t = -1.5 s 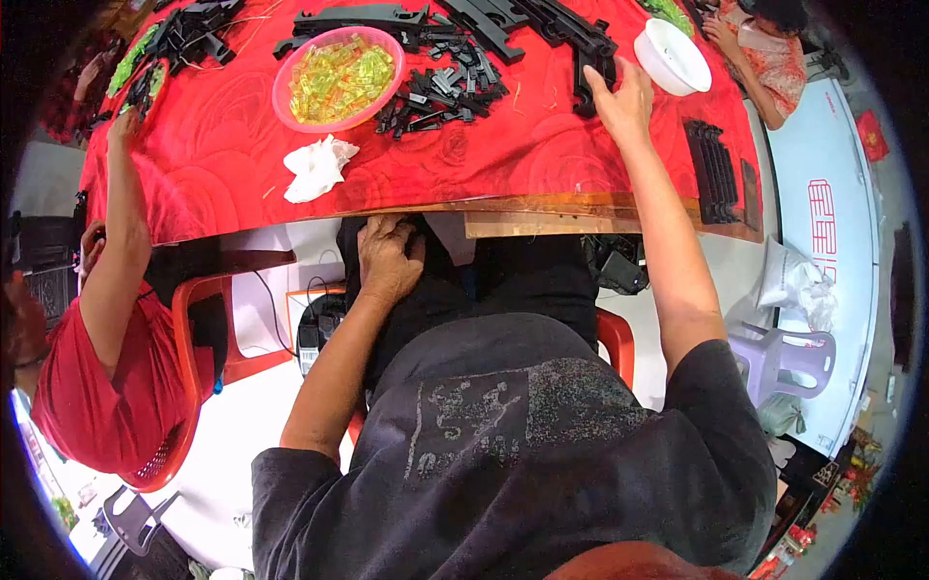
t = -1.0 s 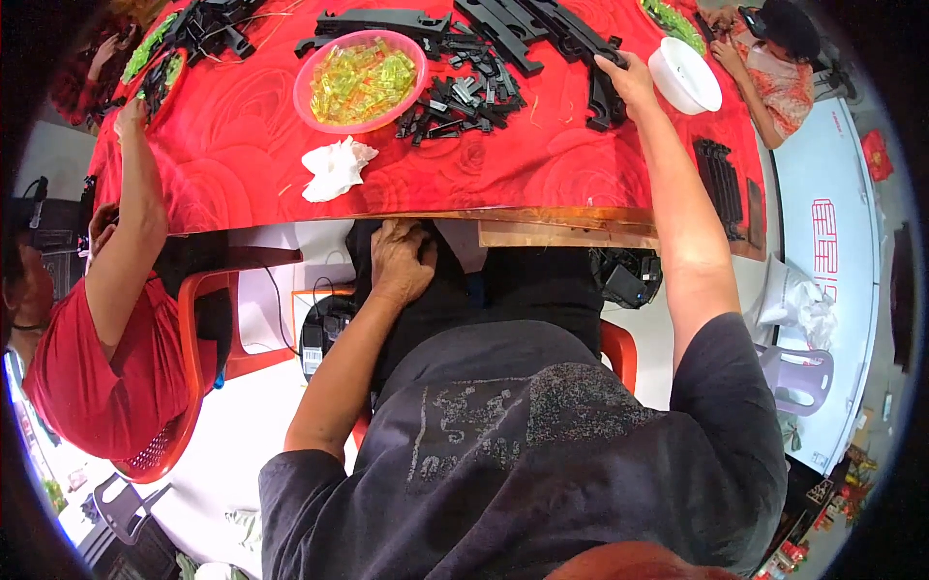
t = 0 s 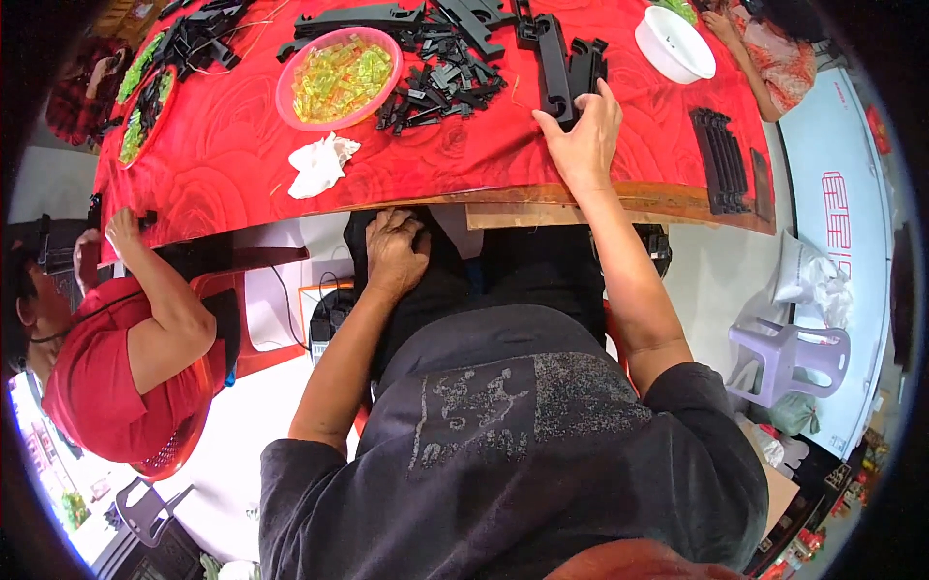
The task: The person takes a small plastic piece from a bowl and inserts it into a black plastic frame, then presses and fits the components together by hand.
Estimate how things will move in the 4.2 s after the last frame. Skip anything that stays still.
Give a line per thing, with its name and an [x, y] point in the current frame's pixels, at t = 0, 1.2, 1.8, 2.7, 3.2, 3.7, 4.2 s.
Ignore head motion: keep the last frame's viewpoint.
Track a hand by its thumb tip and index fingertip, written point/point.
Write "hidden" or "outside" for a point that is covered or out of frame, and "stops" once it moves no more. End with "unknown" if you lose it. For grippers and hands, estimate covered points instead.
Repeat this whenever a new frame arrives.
long black plastic frame: [553, 70] [521, 148] [533, 186] [548, 197] [547, 203] [553, 199] [564, 200]
small yellow-green plastic vial: hidden hidden hidden hidden [543, 175] [549, 201] hidden
left hand: [423, 238]/[419, 227] [500, 186]/[495, 167] [527, 209]/[517, 183] [372, 88]/[366, 77] [524, 171]/[525, 153] [544, 190]/[548, 174] [551, 186]/[557, 168]
right hand: [539, 115]/[578, 104] [570, 204]/[542, 186] [523, 234]/[518, 211] [567, 217]/[548, 197] [566, 219]/[556, 191] [577, 221]/[560, 193] [585, 222]/[572, 193]

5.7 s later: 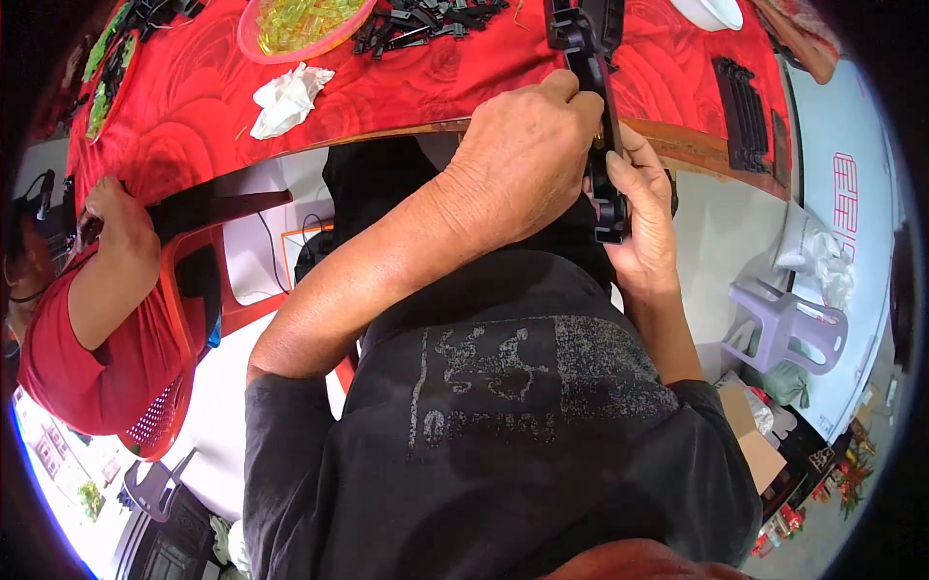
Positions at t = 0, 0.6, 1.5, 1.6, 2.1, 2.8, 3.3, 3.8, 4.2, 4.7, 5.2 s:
long black plastic frame: [598, 123] [599, 123] [610, 127] [610, 127] [606, 129] [601, 129] [608, 130] [619, 139] [618, 141] [616, 145] [609, 145]
small yellow-green plastic vial: hidden hidden [605, 119] [604, 119] [601, 122] [597, 125] [604, 124] [615, 139] stops
left hand: [578, 136]/[588, 110] [576, 132]/[583, 110] [585, 182]/[610, 128] [582, 185]/[604, 129] [578, 181]/[593, 129] [592, 193]/[591, 148] [589, 207]/[603, 141] [597, 221]/[605, 149] [586, 217]/[608, 147] [583, 219]/[604, 148] [578, 220]/[596, 149]
right hand: [609, 157]/[602, 123] [613, 159]/[599, 117] [624, 155]/[613, 122] [622, 156]/[613, 123] [619, 162]/[608, 129] [611, 158]/[599, 126] [637, 139]/[600, 118] [644, 135]/[606, 113] [640, 136]/[602, 112] [637, 145]/[600, 116] [629, 145]/[591, 123]

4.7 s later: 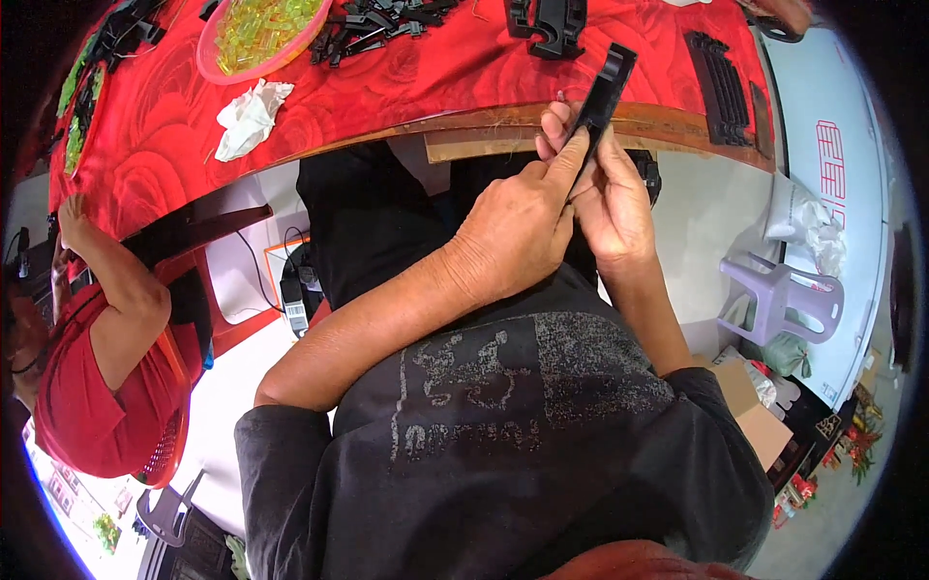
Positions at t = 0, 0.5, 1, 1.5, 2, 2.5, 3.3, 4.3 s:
left hand: [559, 210]/[576, 134] [555, 211]/[567, 136] [562, 207]/[577, 140] [560, 205]/[571, 148] [571, 202]/[586, 125] [563, 207]/[582, 132] [565, 209]/[574, 158] [569, 205]/[580, 130]

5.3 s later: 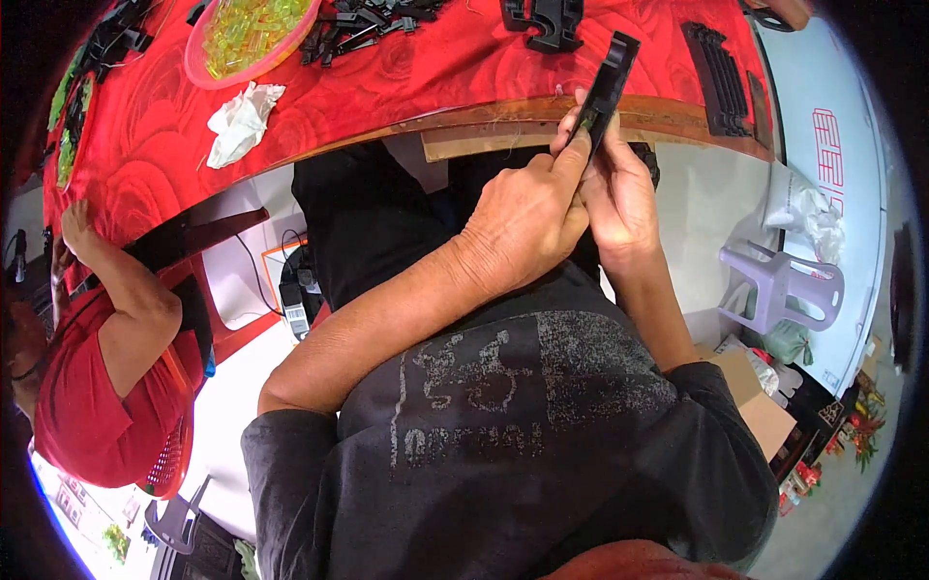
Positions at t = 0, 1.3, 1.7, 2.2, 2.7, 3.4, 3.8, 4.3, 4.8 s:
long black plastic frame: [591, 125] [586, 130] [564, 146] [552, 185] [562, 153] [582, 156] [586, 157] [594, 151] [595, 155]
small yellow-green plastic vial: [585, 126] [581, 130] [558, 136] [559, 144] [559, 151] hidden hidden [598, 153] [599, 157]
left hand: [570, 204]/[577, 137] [573, 198]/[544, 106] [548, 135]/[548, 57] [519, 186]/[521, 153] [537, 154]/[526, 135] [573, 169]/[565, 149] [580, 172]/[568, 148] [554, 210]/[591, 167] [548, 210]/[588, 173]
right hand: [620, 117]/[579, 101] [611, 109]/[574, 97] [586, 121]/[558, 112] [565, 152]/[528, 154] [670, 130]/[593, 120] [666, 106]/[612, 122] [656, 92]/[609, 120] [678, 88]/[627, 107] [671, 91]/[626, 114]

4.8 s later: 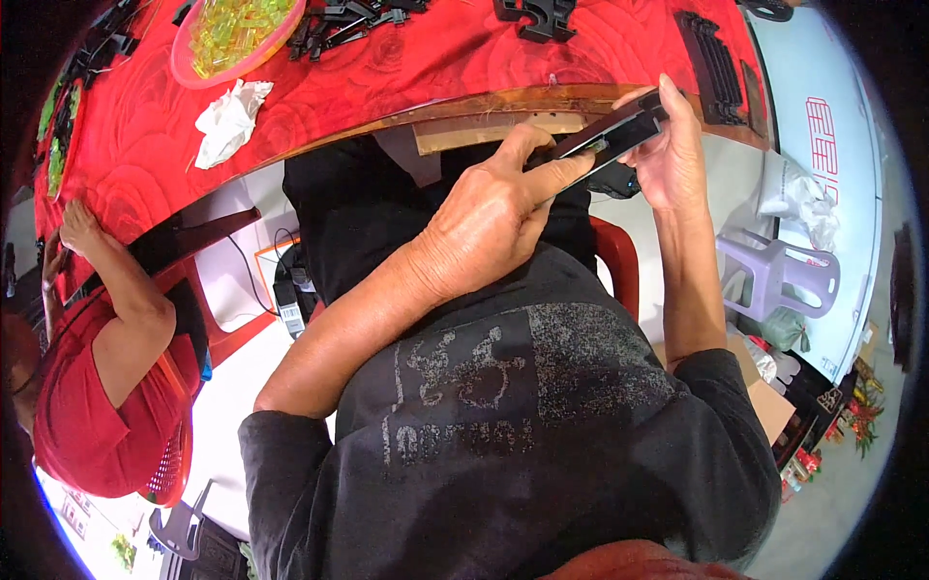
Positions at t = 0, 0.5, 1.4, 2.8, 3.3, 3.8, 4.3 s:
long black plastic frame: [592, 144] [591, 147] [584, 139] [580, 106] [575, 102] [568, 101] [568, 101]
small yellow-green plastic vial: [597, 146] [592, 145] [584, 142] [585, 105] [580, 102] [572, 100] [569, 101]
small black plastic strip: hidden hidden hidden hidden [326, 12] [404, 34] [501, 66]
left hand: [545, 201]/[586, 162] [543, 205]/[596, 153] [546, 197]/[571, 164] [333, 27]/[328, 19] [345, 34]/[340, 35] [390, 44]/[382, 47] [472, 73]/[464, 72]
right hand: [668, 79]/[622, 102] [662, 78]/[615, 107] [659, 69]/[610, 96] [653, 89]/[606, 88] [647, 87]/[608, 93] [643, 89]/[605, 97] [638, 86]/[600, 98]

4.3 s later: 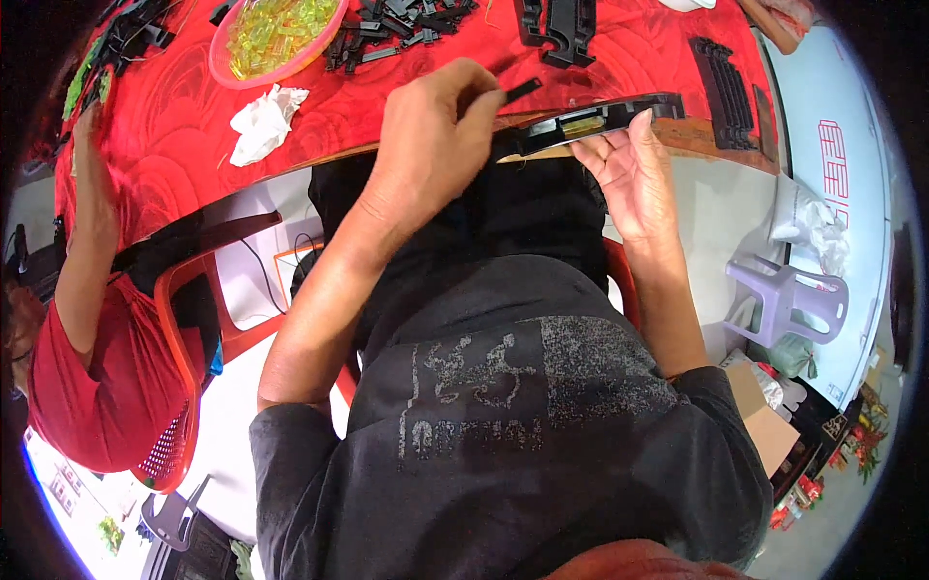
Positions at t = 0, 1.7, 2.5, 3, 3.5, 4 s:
long black plastic frame: [581, 125] [559, 179] [546, 170] [566, 172] [569, 162] [575, 163]
left hand: [493, 95]/[485, 94] [567, 131]/[556, 131] [518, 140]/[521, 115] [528, 160]/[529, 135] [547, 139]/[537, 119] [546, 127]/[540, 117]
right hand: [647, 111]/[611, 122] [600, 115]/[551, 117] [546, 193]/[527, 173] [557, 183]/[542, 169] [565, 176]/[553, 163] [571, 178]/[559, 160]

